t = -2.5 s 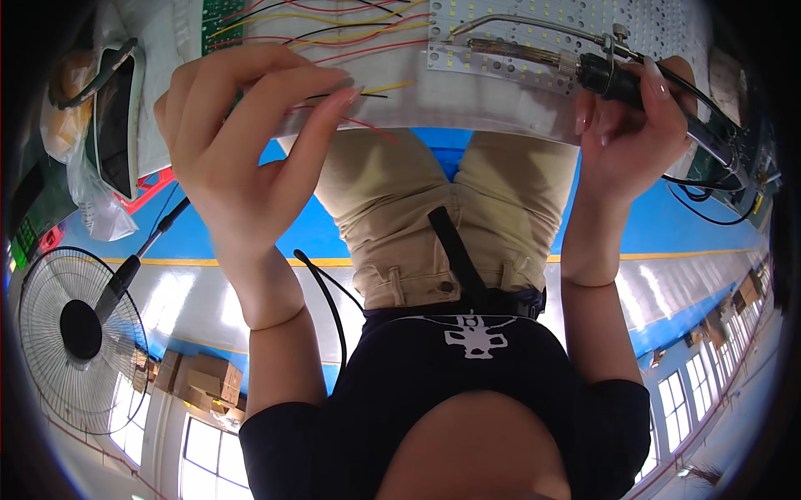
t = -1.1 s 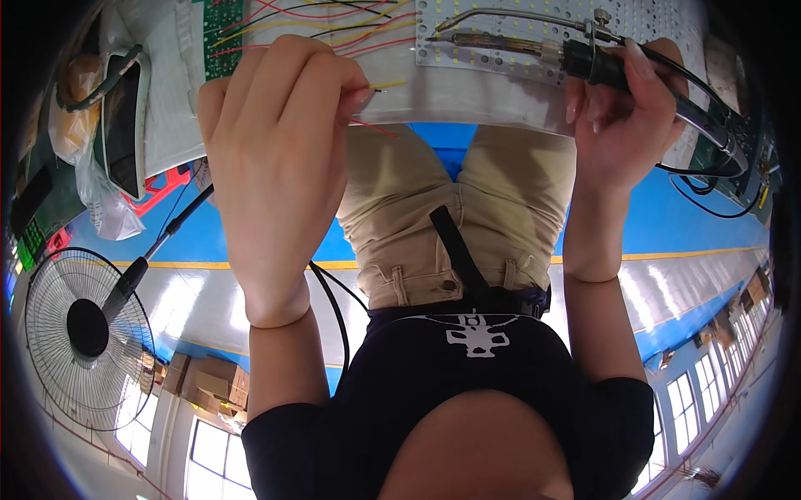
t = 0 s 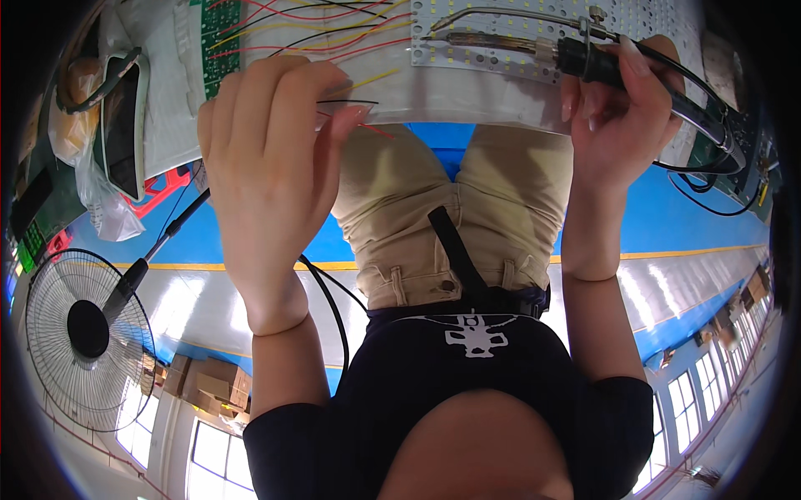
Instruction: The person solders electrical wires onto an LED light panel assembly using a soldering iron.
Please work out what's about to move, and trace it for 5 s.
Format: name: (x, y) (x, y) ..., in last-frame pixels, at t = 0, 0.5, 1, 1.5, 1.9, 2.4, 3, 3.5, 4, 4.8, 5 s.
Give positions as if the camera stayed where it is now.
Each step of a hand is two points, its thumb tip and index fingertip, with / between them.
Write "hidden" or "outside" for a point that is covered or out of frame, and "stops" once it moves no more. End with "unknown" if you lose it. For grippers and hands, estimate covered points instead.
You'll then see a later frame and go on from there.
yellow wire: (358, 85) (351, 85) (345, 74) (367, 58) (372, 53) stops
black wire: (340, 101) (357, 90) stops
left hand: (338, 100)/(335, 79) (328, 93)/(326, 82) (321, 91)/(320, 76) (327, 88)/(344, 53) (335, 88)/(351, 49) (339, 88)/(355, 49) (339, 89)/(355, 51) (339, 93)/(355, 55) (340, 86)/(357, 51) (328, 69)/(361, 47) (324, 71)/(362, 47)
right hand: (634, 52)/(614, 65) (633, 51)/(621, 69) (627, 47)/(619, 66) (625, 50)/(615, 68) (630, 55)/(621, 69) (626, 52)/(618, 72) (628, 51)/(612, 64) (630, 51)/(617, 73) (627, 47)/(624, 77) (614, 45)/(625, 82) (609, 48)/(620, 81)

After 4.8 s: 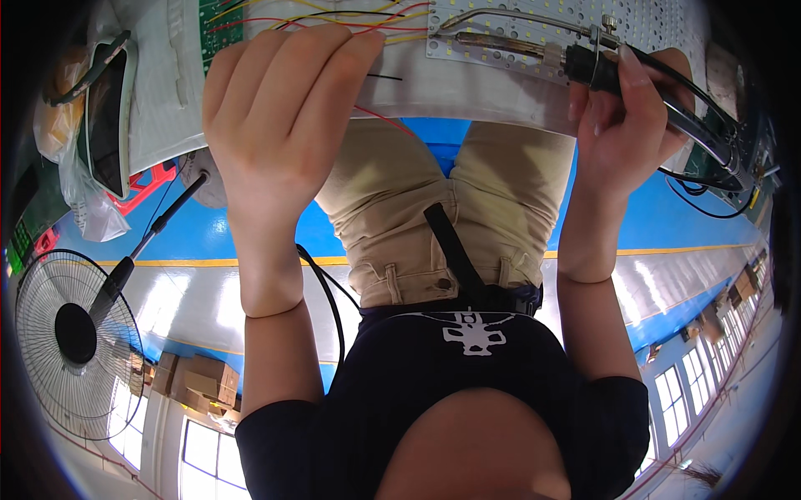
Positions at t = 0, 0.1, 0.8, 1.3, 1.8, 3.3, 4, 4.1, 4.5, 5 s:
yellow wire: (387, 43) (388, 43) (388, 44) (386, 43) (387, 44) (387, 44) (347, 58) stops
red wire: (360, 107) (360, 107) (360, 107) (360, 107) (360, 107) (360, 107) (360, 107) (360, 107) (372, 106) (378, 118)
left hand: (333, 57)/(371, 35) (328, 59)/(372, 35) (334, 64)/(370, 39) (329, 61)/(373, 38) (328, 64)/(371, 37) (330, 63)/(373, 37) (284, 127)/(278, 105) (318, 136)/(323, 114) (342, 116)/(351, 99) (360, 117)/(361, 107)

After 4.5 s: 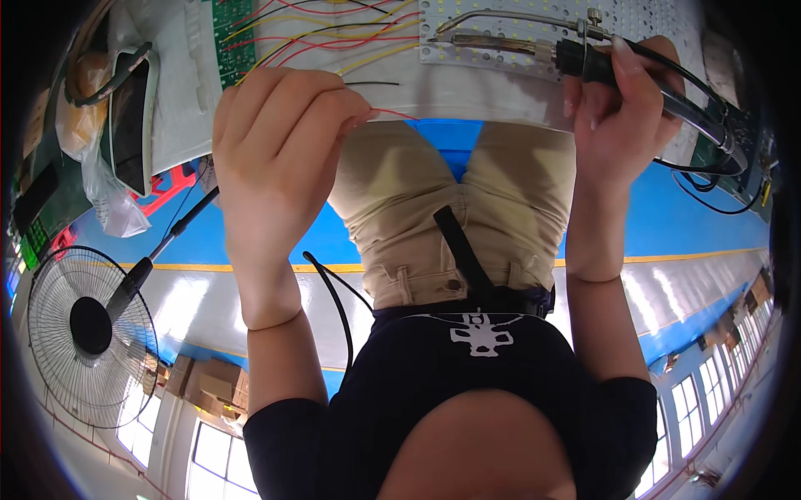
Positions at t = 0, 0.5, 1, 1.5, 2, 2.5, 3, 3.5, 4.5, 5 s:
red wire: (376, 110) (382, 122) (395, 67) (397, 63) (396, 66) (401, 64) stops
left hand: (349, 121)/(355, 105) (366, 122)/(365, 111) (354, 85)/(377, 67) (357, 80)/(378, 64) (354, 78)/(373, 67) (357, 78)/(381, 66) (372, 87)/(380, 72) (371, 86)/(383, 69) (357, 80)/(383, 64) (359, 79)/(382, 64)
right hand: (622, 44)/(621, 70) (624, 44)/(624, 74) (599, 63)/(594, 37) (598, 63)/(595, 37) (621, 46)/(620, 76) (623, 47)/(621, 69) (621, 51)/(617, 70) (616, 53)/(614, 72) (605, 55)/(609, 68) (622, 55)/(615, 70)

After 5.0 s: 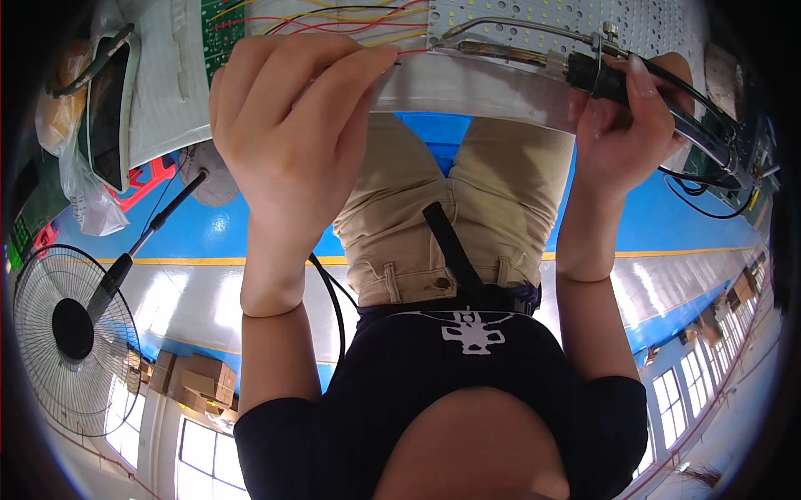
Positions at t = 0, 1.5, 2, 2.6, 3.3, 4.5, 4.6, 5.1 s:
soldering iron with solder feed tube: (588, 75) (590, 110) (585, 111) stops
right hand: (632, 62)/(623, 75) (610, 148)/(631, 113) (605, 154)/(625, 115) (604, 156)/(624, 116) (592, 161)/(620, 123) stops

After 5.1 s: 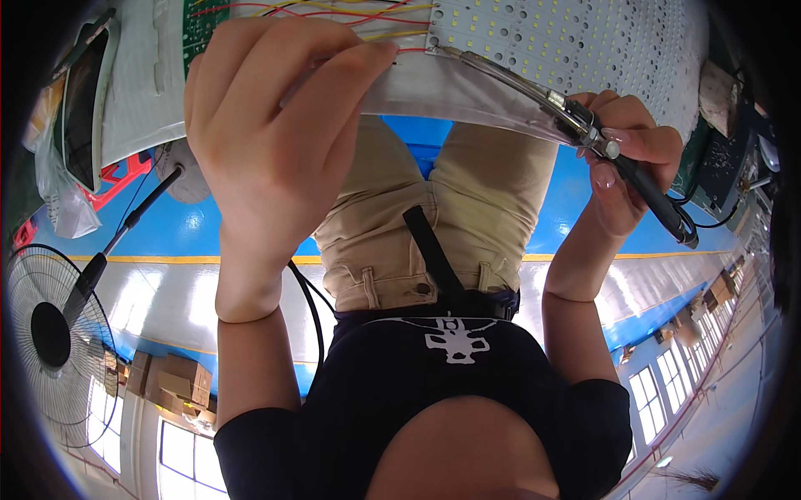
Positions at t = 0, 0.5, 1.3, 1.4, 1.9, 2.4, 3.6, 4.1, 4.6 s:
soldering iron with solder feed tube: (579, 125) (575, 128) (726, 195) (725, 207) (715, 209) (690, 160) (586, 108) stops
red wire: (403, 50) (403, 52) (411, 53) (418, 55) (422, 46) (418, 48) (408, 51) hidden hidden
left hand: (350, 67)/(380, 50) (351, 69)/(380, 52) (331, 77)/(356, 55) (338, 74)/(362, 54) (346, 67)/(364, 46) (356, 67)/(374, 45) (351, 70)/(381, 54) unknown
right hand: (586, 172)/(620, 139) (583, 176)/(614, 145) (726, 223)/(720, 212) (726, 230)/(721, 220) (714, 207)/(708, 205) (710, 192)/(695, 170) (613, 137)/(628, 111) (612, 138)/(630, 110) (622, 149)/(628, 105)

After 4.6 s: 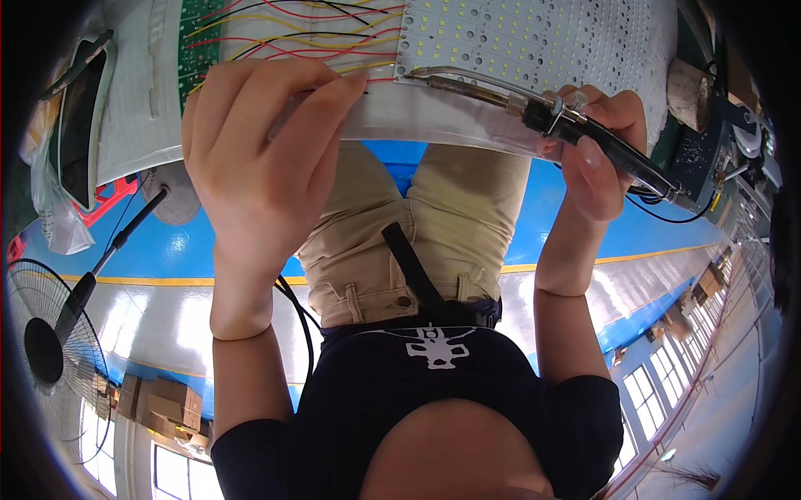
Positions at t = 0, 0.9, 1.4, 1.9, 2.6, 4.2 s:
soldering iron with solder feed tube: (548, 119) (658, 114) (677, 175) (648, 167) (554, 137) (546, 152)
red wire: hidden (343, 94) (343, 94) (343, 94) (391, 78) (383, 75)
right hand: (584, 156)/(589, 114) (667, 142)/(657, 142) (683, 200)/(675, 185) (664, 191)/(656, 161) (549, 162)/(585, 150) (535, 194)/(568, 157)

